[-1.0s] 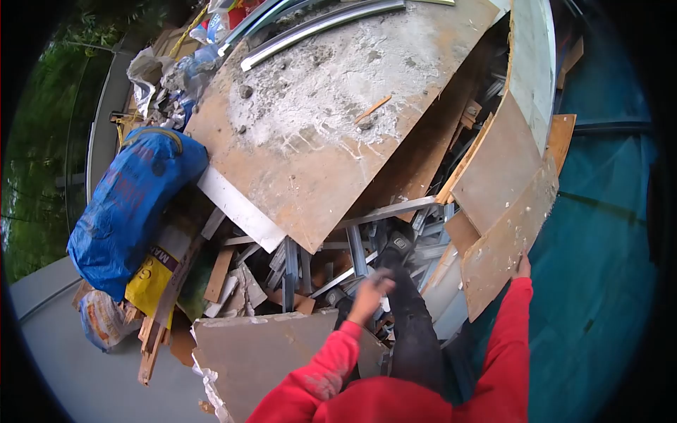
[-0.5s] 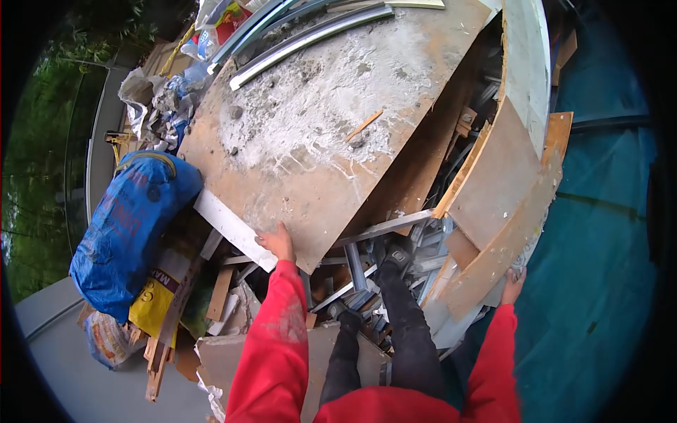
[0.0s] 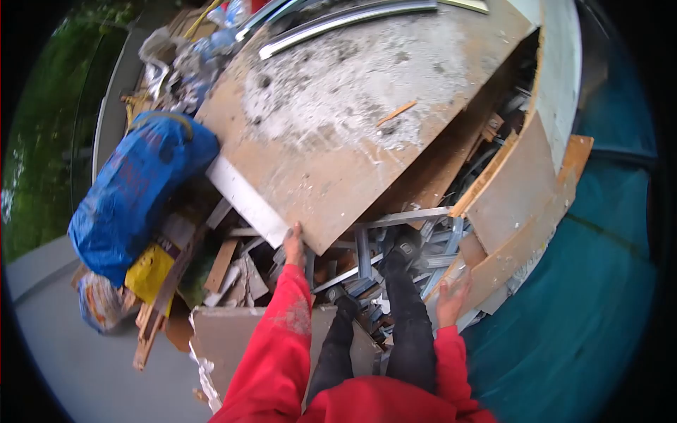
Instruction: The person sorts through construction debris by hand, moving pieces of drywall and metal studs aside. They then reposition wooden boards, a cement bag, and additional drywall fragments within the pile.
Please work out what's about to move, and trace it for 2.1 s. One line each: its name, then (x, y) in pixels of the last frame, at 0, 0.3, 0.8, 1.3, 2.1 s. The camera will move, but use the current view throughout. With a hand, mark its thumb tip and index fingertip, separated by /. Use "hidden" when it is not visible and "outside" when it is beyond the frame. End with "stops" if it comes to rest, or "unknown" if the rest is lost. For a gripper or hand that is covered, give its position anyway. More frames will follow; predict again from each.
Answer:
left hand: (298, 222)/(299, 222) (297, 230)/(301, 225) (307, 222)/(287, 219) (322, 182)/(306, 171) (288, 145)/(279, 139)
right hand: (443, 283)/(467, 269) (387, 297)/(402, 271) (403, 284)/(418, 257) (485, 228)/(507, 207) (475, 219)/(491, 198)

